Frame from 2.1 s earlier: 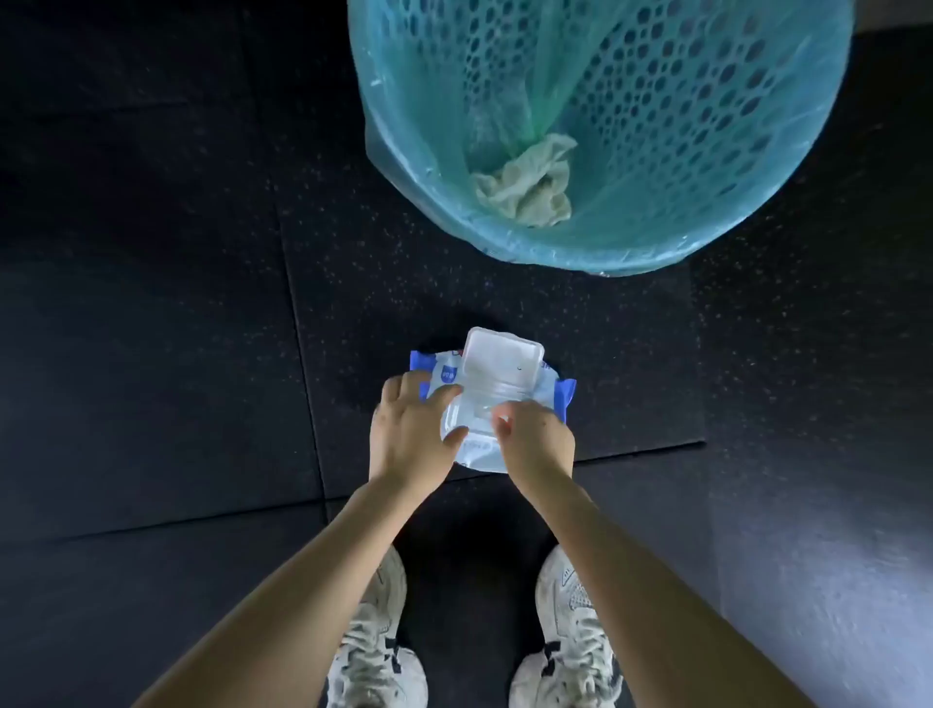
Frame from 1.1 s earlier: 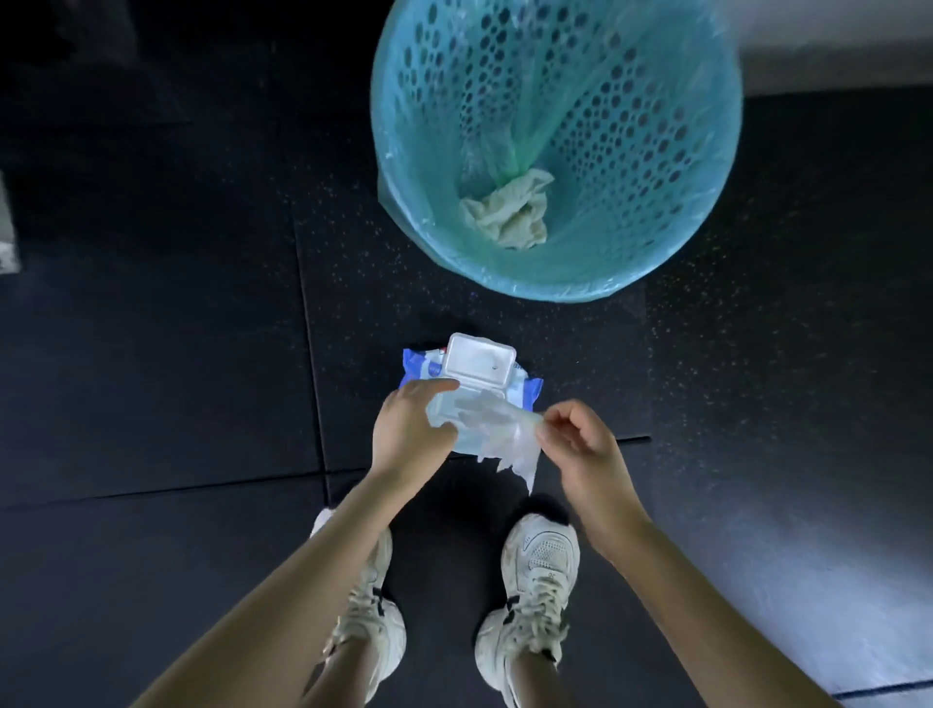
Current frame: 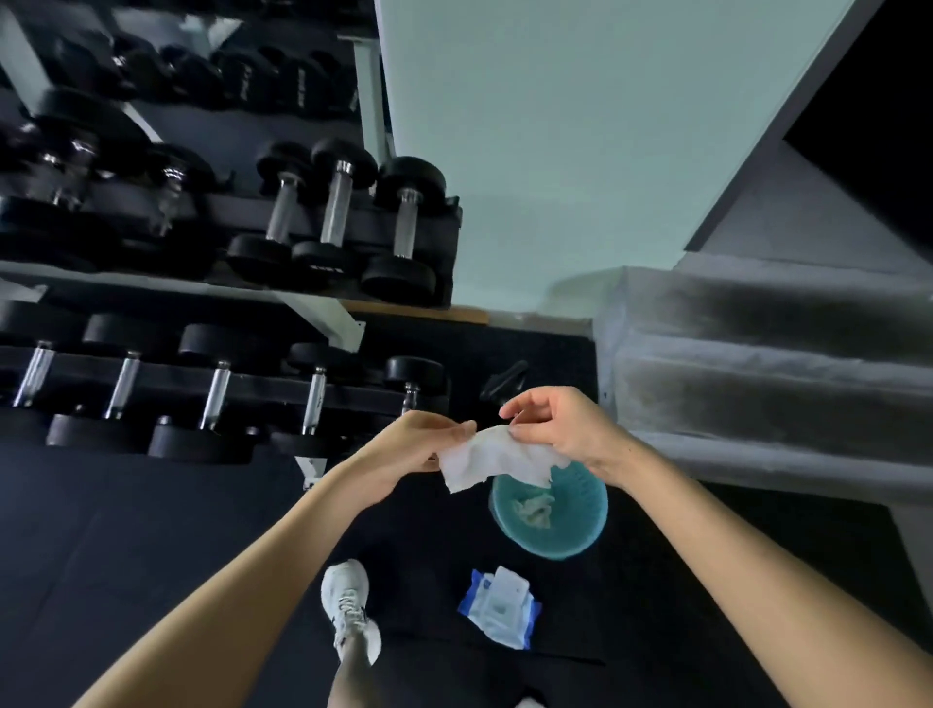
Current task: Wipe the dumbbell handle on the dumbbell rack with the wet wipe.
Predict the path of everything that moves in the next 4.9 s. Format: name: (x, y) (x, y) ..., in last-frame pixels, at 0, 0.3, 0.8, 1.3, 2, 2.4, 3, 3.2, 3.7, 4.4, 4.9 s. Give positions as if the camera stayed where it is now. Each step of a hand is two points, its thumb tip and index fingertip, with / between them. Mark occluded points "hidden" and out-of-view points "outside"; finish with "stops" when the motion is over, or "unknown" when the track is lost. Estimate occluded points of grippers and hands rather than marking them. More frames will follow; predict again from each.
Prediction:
white wet wipe: (499, 457) (380, 338) (390, 224) (410, 218) (413, 209) (413, 210) (410, 248) (413, 234) (413, 244) (404, 224) (405, 240)
left hand: (481, 434)/(481, 453) (361, 317)/(362, 326) (364, 209)/(365, 209) (400, 229)/(414, 211) (401, 165)/(413, 150) (407, 170)/(424, 157) stops
right hand: (504, 432)/(499, 420) (396, 317)/(389, 303) (413, 212)/(419, 208) (418, 209)/(419, 207) (414, 207)/(412, 206) (412, 202)/(414, 202) (410, 237)/(418, 237) (410, 222)/(419, 218) (408, 227)/(413, 222) (400, 212)/(402, 214) (396, 228)/(400, 229)

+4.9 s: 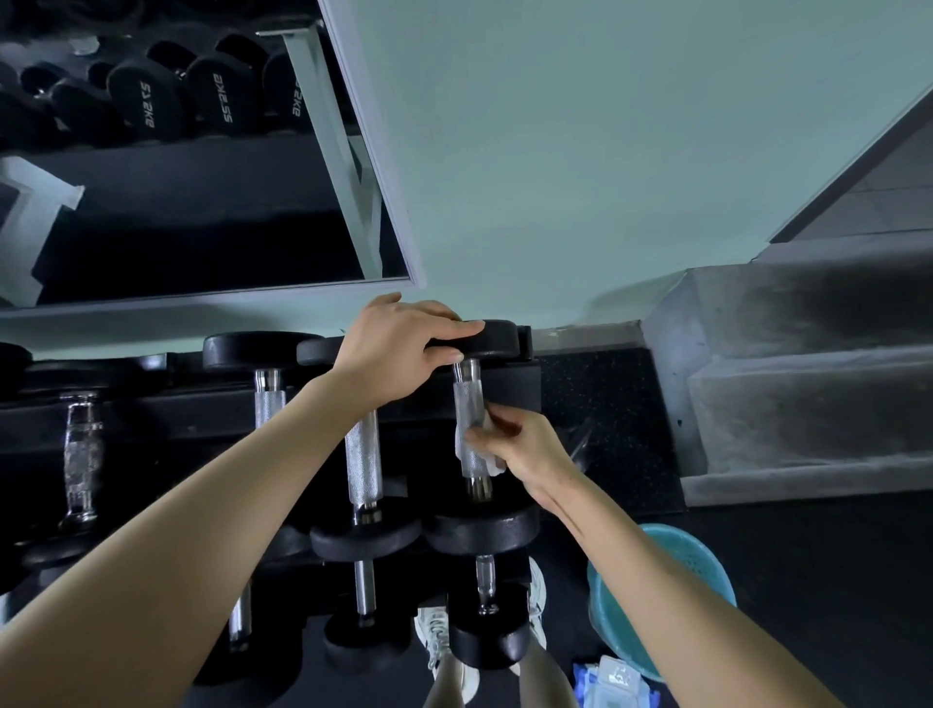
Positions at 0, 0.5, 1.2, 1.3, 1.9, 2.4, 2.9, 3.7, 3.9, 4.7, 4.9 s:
white wet wipe: (478, 448) (497, 448) (459, 438) (463, 444) (468, 422) (470, 436) (468, 447) (468, 416) (467, 399) stops
left hand: (460, 347)/(481, 316) (445, 347)/(456, 323) (459, 418)/(456, 405) (458, 419)/(452, 406) (466, 398)/(460, 395) (474, 404)/(467, 402) (480, 425)/(462, 410) (463, 410)/(462, 395) (461, 379)/(469, 384) (468, 399)/(466, 404) (474, 398)/(472, 411)
right hand: (461, 436)/(462, 422) (501, 447)/(506, 429) (461, 441)/(462, 433) (468, 447)/(464, 435) (476, 438)/(469, 429) (475, 435)/(474, 419) (477, 437)/(474, 421) (484, 459)/(479, 434) stops

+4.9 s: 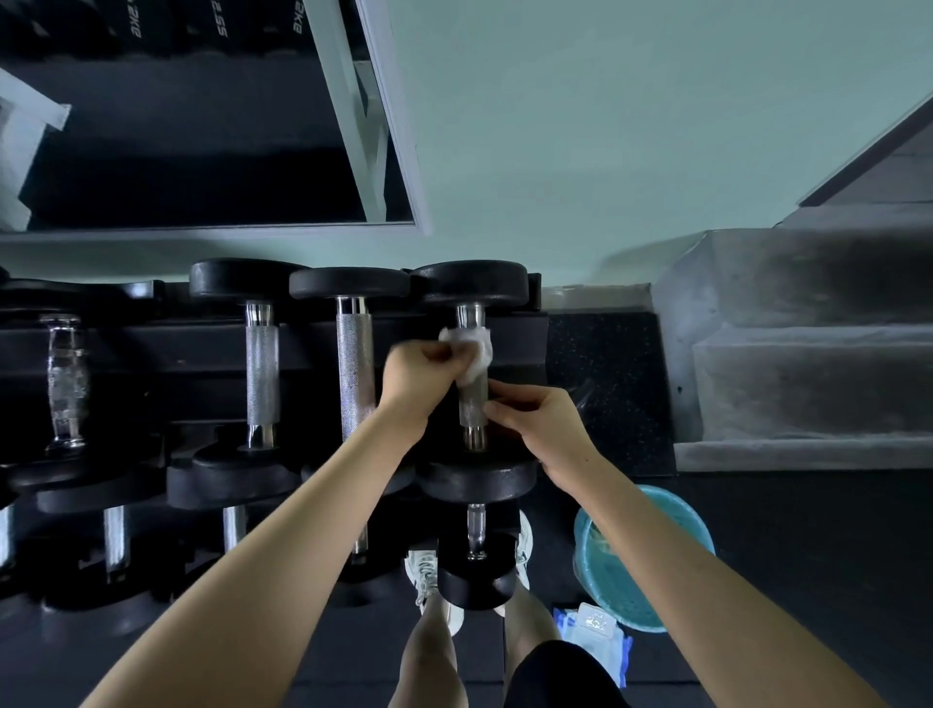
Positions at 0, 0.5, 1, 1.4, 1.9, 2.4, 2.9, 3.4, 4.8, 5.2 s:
white wet wipe: (469, 352) (470, 396) (466, 405) (472, 426) (469, 388) (468, 347) (407, 420) (337, 368) (364, 346) (362, 349)
left hand: (476, 345)/(474, 359) (481, 404)/(468, 411) (456, 367)/(451, 374) (477, 417)/(463, 426) (479, 380)/(465, 364) (469, 330)/(465, 331) (412, 398)/(394, 391) (267, 294)/(277, 259) (333, 284)/(355, 259) (362, 291)/(383, 271)
right hand: (481, 407)/(479, 382) (477, 407)/(479, 385) (467, 397)/(474, 386) (458, 432)/(499, 435) (467, 376)/(485, 383) (470, 328)/(485, 345) (401, 415)/(399, 394) (338, 361)/(347, 355) (354, 344)/(372, 325) (350, 353)/(348, 347)

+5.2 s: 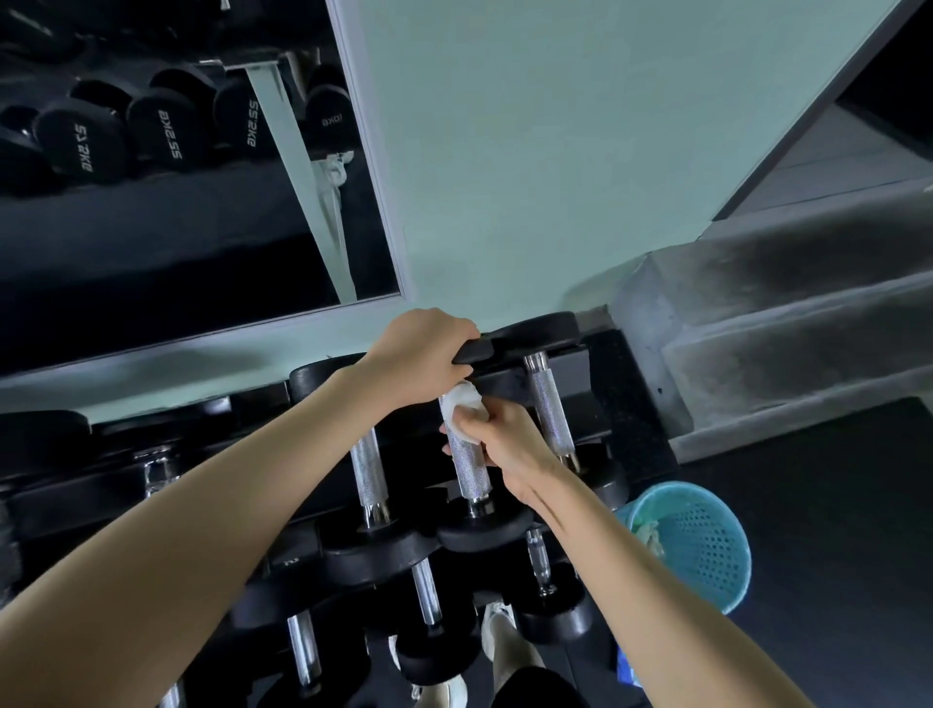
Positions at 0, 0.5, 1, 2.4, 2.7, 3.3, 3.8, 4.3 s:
white wet wipe: (461, 410) (450, 406) (453, 392) (451, 391) (473, 467) (464, 415) (491, 450) (449, 445)
left hand: (464, 360)/(471, 340) (430, 369)/(442, 346) (455, 367)/(464, 345) (451, 363)/(467, 334) (454, 366)/(462, 327) (453, 363)/(464, 329) (452, 369)/(458, 327) (430, 437)/(437, 427)
right hand: (453, 416)/(446, 412) (443, 404)/(447, 405) (449, 391)/(463, 412) (439, 379)/(440, 387) (453, 441)/(463, 453) (445, 400)/(446, 392) (476, 441)/(481, 452) (458, 445)/(457, 406)

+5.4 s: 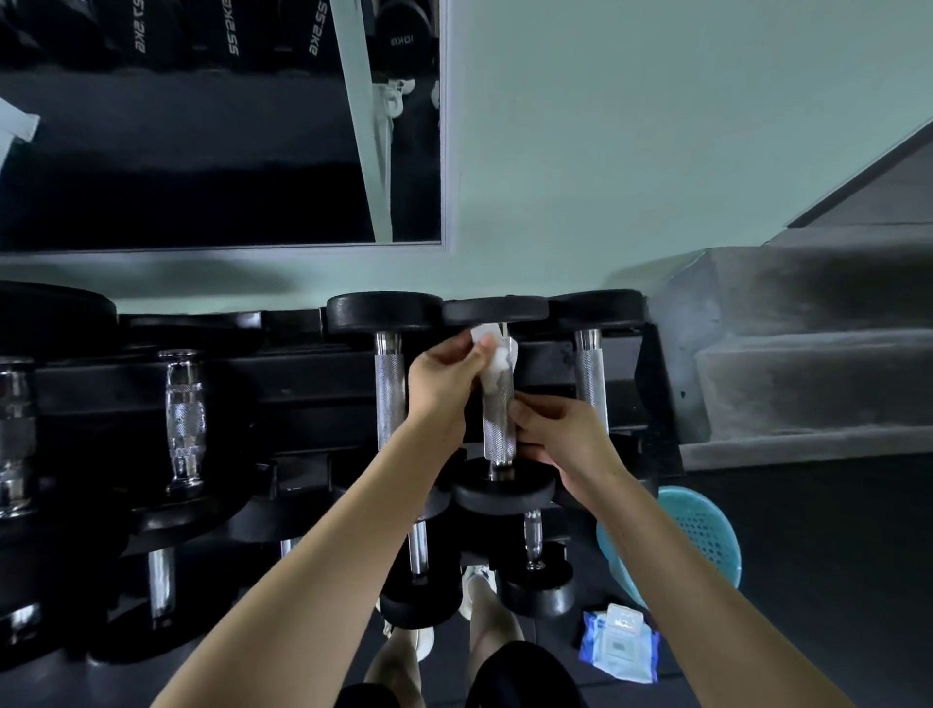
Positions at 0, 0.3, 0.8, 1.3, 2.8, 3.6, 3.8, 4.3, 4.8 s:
white wet wipe: (496, 353) (499, 371) (493, 450) (404, 445) (380, 408) (384, 371) (371, 360) (380, 390) (395, 420)
left hand: (492, 341)/(492, 337) (506, 362)/(500, 360) (507, 457)/(472, 465) (419, 430)/(408, 412) (369, 302)/(368, 284) (366, 305)/(366, 286) (366, 304)/(365, 283) (368, 302)/(367, 282) (357, 302)/(355, 281)
right hand: (508, 403)/(499, 396) (506, 400)/(499, 396) (505, 407)/(502, 402) (411, 410)/(421, 394) (384, 400)/(374, 406) (392, 355)/(394, 361) (392, 339)/(390, 348) (387, 375)/(390, 390) (399, 422)/(405, 419)

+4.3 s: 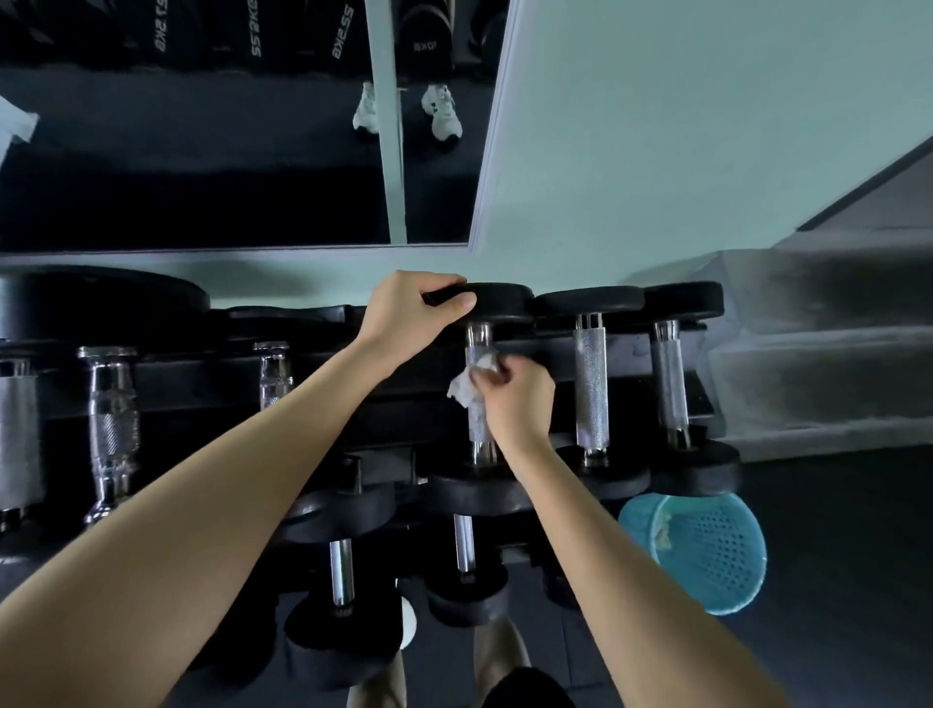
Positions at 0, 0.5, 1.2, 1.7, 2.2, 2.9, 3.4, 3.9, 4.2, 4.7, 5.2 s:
white wet wipe: (472, 381) (487, 410) (476, 407) (475, 375) (478, 410) (482, 386) (480, 442) (479, 450) (475, 446) (457, 438) (511, 427)
left hand: (472, 293)/(463, 274) (463, 293)/(453, 274) (478, 378)/(471, 380) (477, 335)/(475, 335) (486, 379)/(483, 379) (487, 353)/(487, 353) (492, 433)/(488, 439) (491, 446)/(459, 457) (502, 426)/(482, 420) (475, 412)/(463, 409) (466, 368)/(474, 376)
right hand: (477, 367)/(484, 381) (491, 413)/(497, 409) (486, 387)/(490, 387) (488, 347)/(496, 350) (520, 404)/(510, 395) (531, 400)/(515, 392) (531, 403)/(515, 394) (525, 407)/(511, 396) (524, 404)/(511, 395) (480, 443)/(492, 416) (533, 411)/(518, 403)

